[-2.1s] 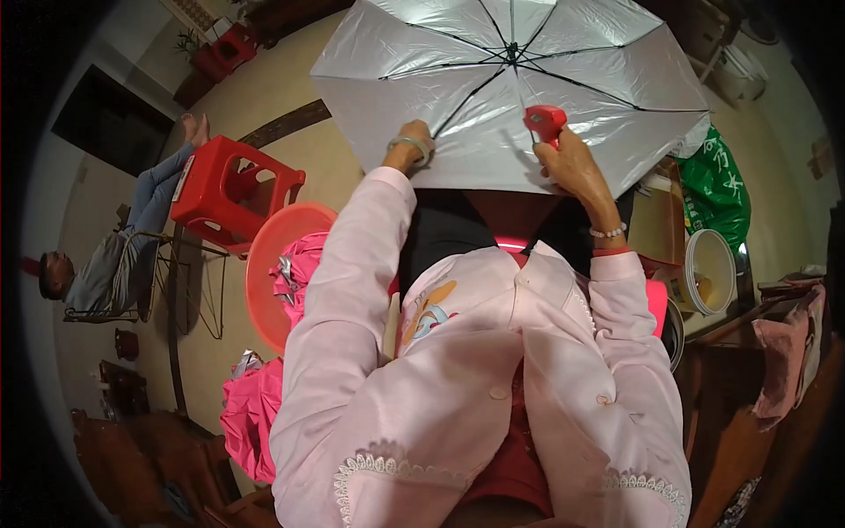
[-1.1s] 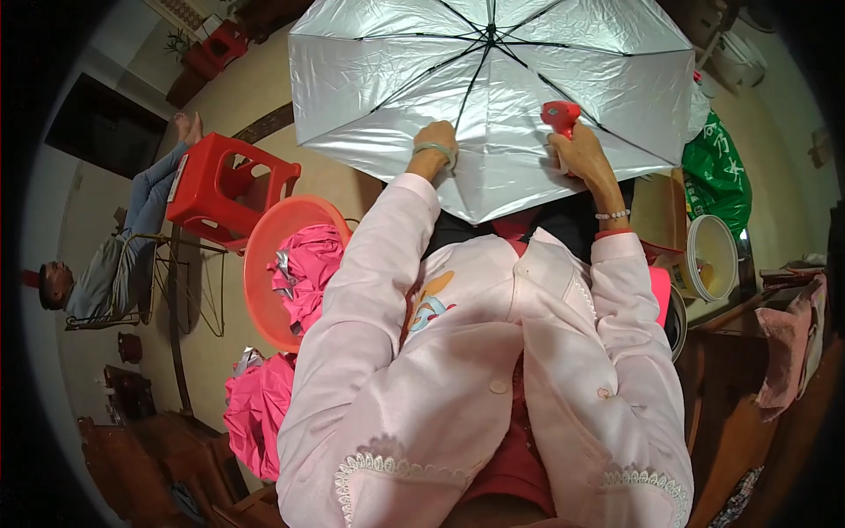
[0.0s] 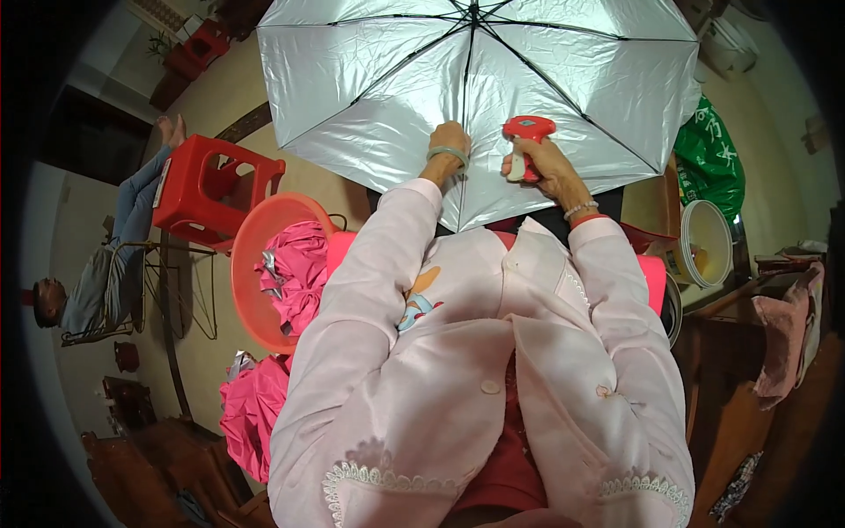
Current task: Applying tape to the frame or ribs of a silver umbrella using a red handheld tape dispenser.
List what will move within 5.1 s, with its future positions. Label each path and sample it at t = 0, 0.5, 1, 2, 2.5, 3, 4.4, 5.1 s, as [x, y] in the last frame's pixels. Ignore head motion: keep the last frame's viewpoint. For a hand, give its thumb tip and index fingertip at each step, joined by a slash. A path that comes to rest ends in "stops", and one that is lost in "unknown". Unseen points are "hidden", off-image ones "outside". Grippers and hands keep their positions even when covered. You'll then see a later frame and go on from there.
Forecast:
open silver umbrella: [473, 34] [470, 51] [465, 58] [484, 36] [479, 31] [475, 24] [468, 46] [469, 75]
red handheld tape dispenser: [526, 139] [514, 143] [490, 143] [506, 149] [497, 152] stops
left hand: [461, 135]/[456, 137] [458, 141]/[455, 142] [458, 147]/[460, 141] [475, 159]/[470, 165] [476, 165]/[472, 160] [474, 150]/[469, 152] [466, 151]/[463, 160] [462, 149]/[465, 153]
right hand: [517, 140]/[511, 138] [503, 144]/[496, 143] [483, 151]/[479, 149] [497, 149]/[486, 151] [488, 153]/[478, 158] stops

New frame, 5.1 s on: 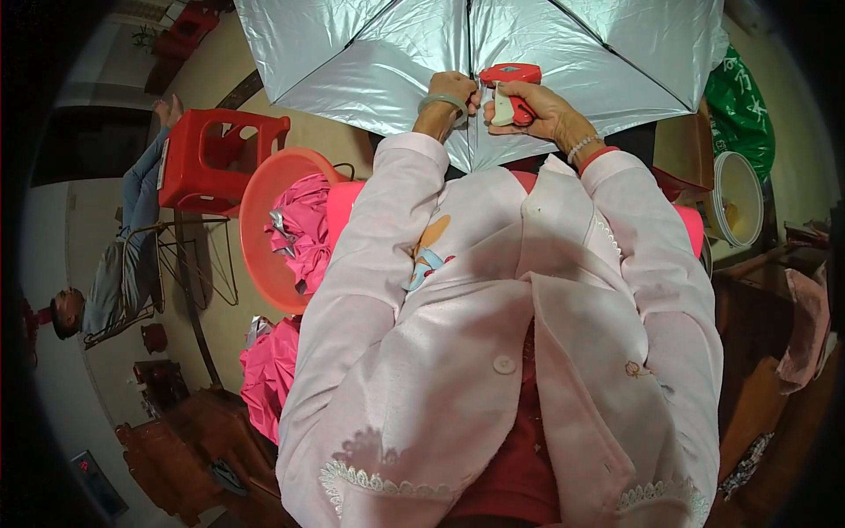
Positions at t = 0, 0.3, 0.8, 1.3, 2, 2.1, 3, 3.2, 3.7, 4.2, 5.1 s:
open silver umbrella: [473, 8] [473, 12] [473, 9] [476, 8] outside outside outside stops

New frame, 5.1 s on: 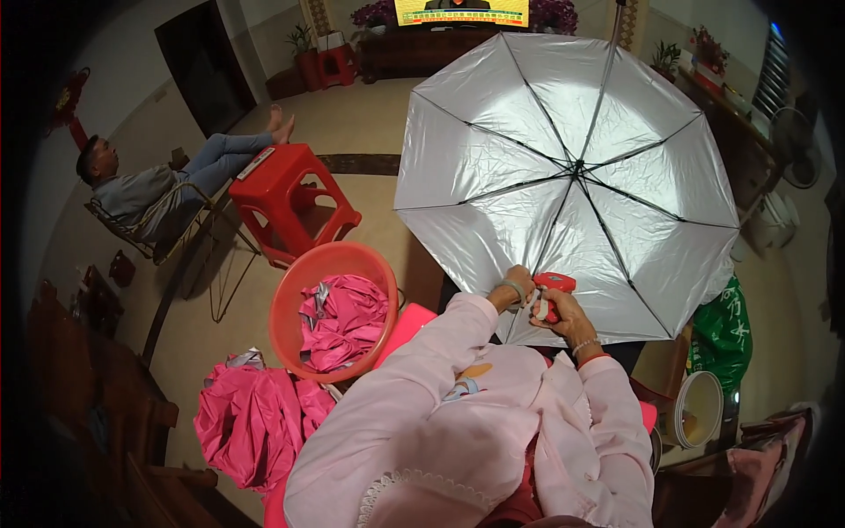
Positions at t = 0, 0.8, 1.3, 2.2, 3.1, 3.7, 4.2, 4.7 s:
open silver umbrella: [576, 177] [580, 183] [569, 181] [573, 194] stops
red handheld tape dispenser: [551, 290] [573, 281] [569, 280] [572, 266] stops
right hand: [544, 293]/[540, 290] [561, 284]/[559, 285] stops

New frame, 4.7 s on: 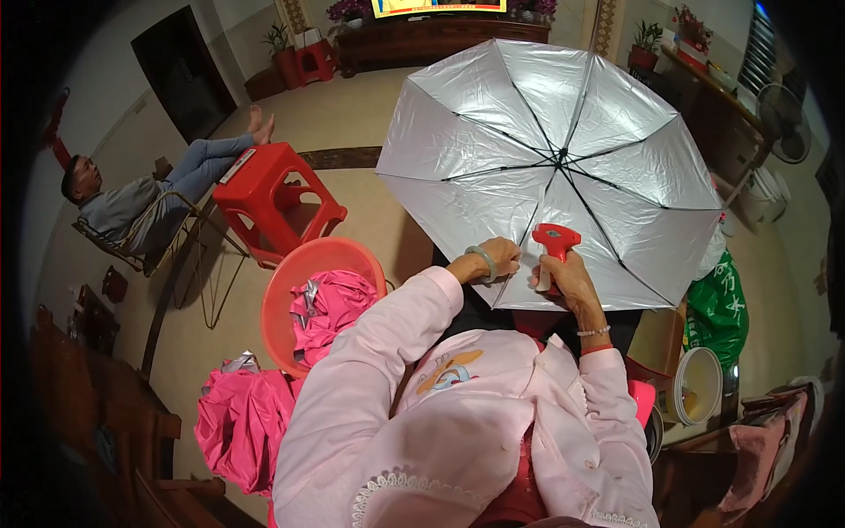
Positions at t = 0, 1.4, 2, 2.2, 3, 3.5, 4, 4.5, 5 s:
red handheld tape dispenser: [554, 243] [554, 243] [613, 206] [621, 240] [625, 254] [624, 272] [628, 226] [570, 191] [557, 202]
left hand: [513, 267]/[511, 264] [512, 267]/[511, 265] [514, 257]/[513, 255] [515, 240]/[514, 239] [512, 203]/[507, 200] [528, 226]/[520, 222] [533, 199]/[532, 202] stops
right hand: [545, 260]/[543, 261] [545, 260]/[542, 261] [601, 219]/[594, 218] [615, 250]/[607, 246] [617, 267]/[607, 266] [615, 284]/[607, 282] [624, 234]/[612, 233] [562, 192]/[556, 196] [547, 202]/[543, 203]

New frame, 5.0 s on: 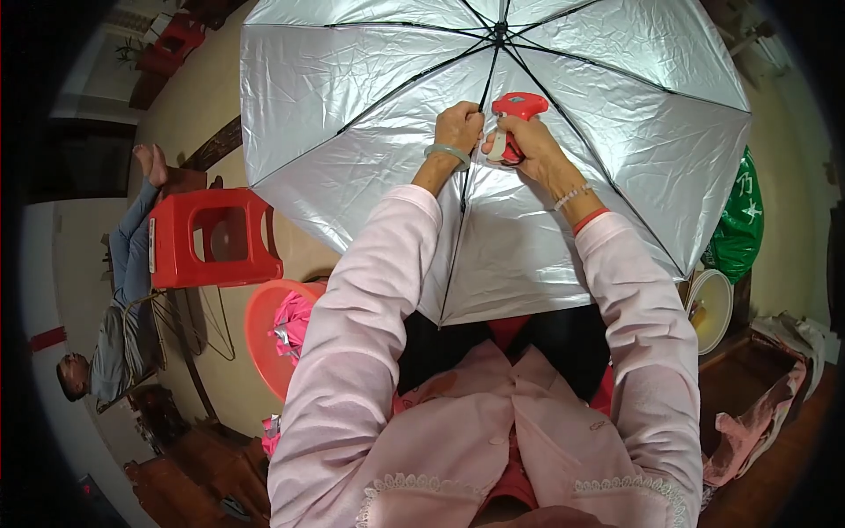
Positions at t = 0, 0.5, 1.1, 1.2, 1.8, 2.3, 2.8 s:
right hand: [501, 122]/[496, 120] [512, 125]/[500, 125] [518, 119]/[504, 122] stops

